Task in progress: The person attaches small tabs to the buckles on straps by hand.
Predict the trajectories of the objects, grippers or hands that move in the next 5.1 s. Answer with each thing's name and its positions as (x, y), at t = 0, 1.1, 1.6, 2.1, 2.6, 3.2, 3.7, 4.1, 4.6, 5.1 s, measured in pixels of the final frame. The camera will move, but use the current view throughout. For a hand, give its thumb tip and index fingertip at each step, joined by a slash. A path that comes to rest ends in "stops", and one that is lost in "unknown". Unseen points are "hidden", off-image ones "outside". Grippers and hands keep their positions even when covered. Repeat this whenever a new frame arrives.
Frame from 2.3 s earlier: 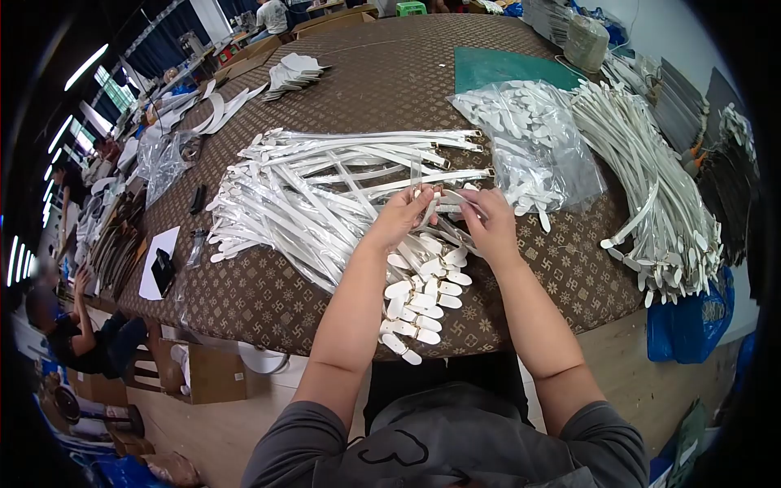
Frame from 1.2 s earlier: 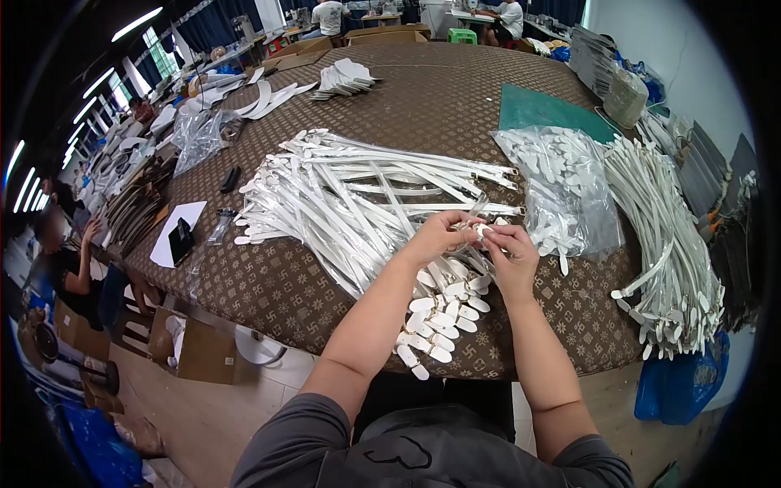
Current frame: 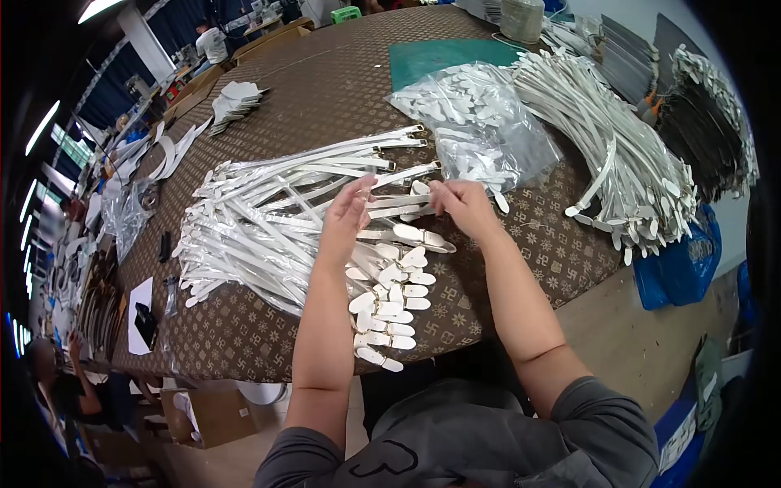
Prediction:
white strap with gold buckle: (305, 201) (304, 212) (308, 215) (308, 220) (311, 220) (312, 219) (310, 219) (311, 219) (313, 220) (306, 214)
small white tab: hidden (434, 151) (417, 189) (418, 190) (397, 202) (426, 185) (426, 184) (408, 194) (420, 184) (421, 185)
left hand: (370, 199)/(378, 184) (361, 190)/(380, 191) (379, 203)/(383, 208) (374, 199)/(378, 200) (377, 198)/(376, 200) (379, 207)/(375, 209) (379, 204)/(377, 199) (373, 205)/(374, 198) (373, 201)/(372, 202) (369, 214)/(363, 207)
right hand: (437, 185)/(445, 204) (423, 174)/(421, 158) (388, 197)/(390, 189) (384, 198)/(387, 195) (374, 212)/(377, 205) (397, 190)/(397, 188) (391, 195)/(393, 190) (382, 207)/(385, 201) (391, 195)/(391, 189) (393, 194)/(394, 190)

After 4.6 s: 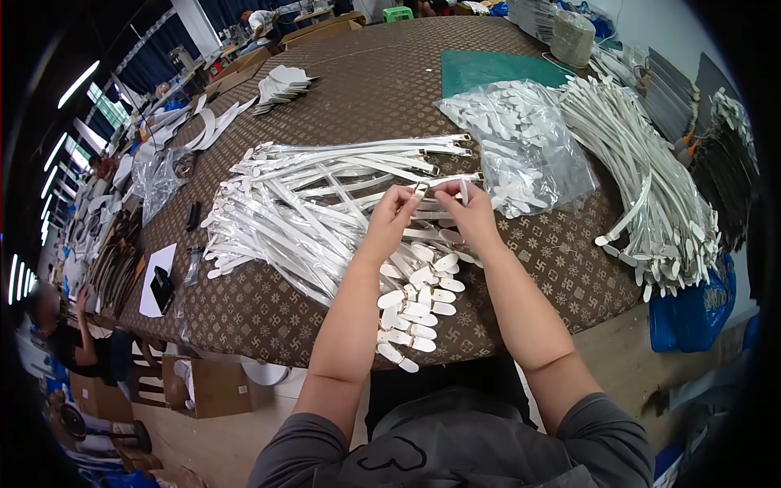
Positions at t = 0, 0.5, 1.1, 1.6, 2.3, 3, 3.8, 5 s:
small white tab: (464, 193) (465, 194) (456, 200) (442, 201) (437, 196) (436, 198) (436, 202) (418, 203)
left hand: (417, 202)/(415, 203) (410, 214)/(405, 207) (411, 196)/(422, 189) (400, 188)/(418, 186) (404, 190)/(419, 189) (411, 198)/(418, 193) (413, 208)/(417, 187) (413, 212)/(414, 196)
right hand: (435, 199)/(436, 194) (437, 198)/(439, 195) (453, 187)/(436, 188) (445, 195)/(432, 188) (441, 197)/(433, 192) (438, 201)/(435, 193) (429, 210)/(431, 192) (427, 209)/(424, 198)

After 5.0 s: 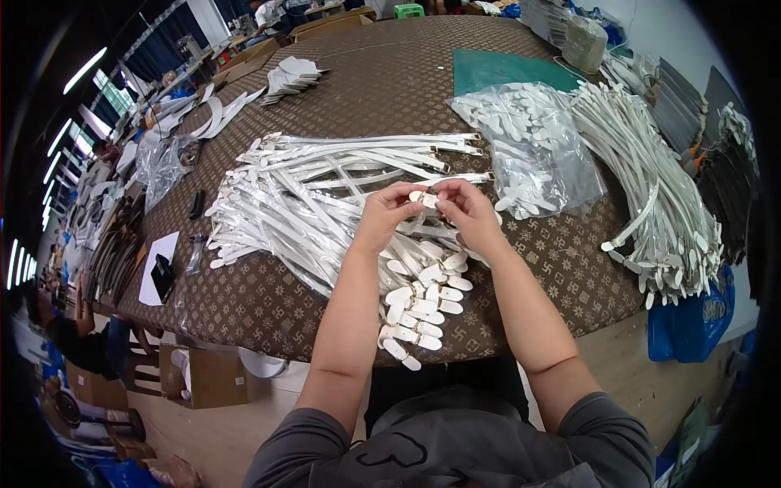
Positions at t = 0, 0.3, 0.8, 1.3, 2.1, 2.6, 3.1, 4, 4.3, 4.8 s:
small white tab: (428, 200) (426, 210) (466, 219) (466, 219) (466, 219) (466, 219) (466, 219) (466, 219) hidden hidden
white strap with gold buckle: (370, 194) (370, 194) (370, 194) (384, 195) (353, 182) (336, 183) (316, 187) (338, 191) (321, 209) (305, 218)
small white tab: hidden hidden hidden hidden hidden hidden (521, 202) (512, 196) (511, 202) (497, 188)
left hand: (425, 209)/(427, 192) (432, 224)/(436, 205) (443, 194)/(444, 185) (482, 186)/(479, 178) (449, 208)/(452, 186) (416, 198)/(409, 175) (363, 186)/(382, 170) (416, 197)/(436, 196) (418, 200)/(438, 201) (419, 202)/(438, 204)
right hand: (439, 206)/(437, 195) (438, 211)/(434, 199) (520, 176)/(514, 174) (540, 195)/(536, 197) (469, 194)/(471, 195) (515, 200)/(517, 211) (521, 215)/(520, 213) (525, 208)/(517, 191) (515, 208)/(506, 192) (499, 196)/(498, 189)

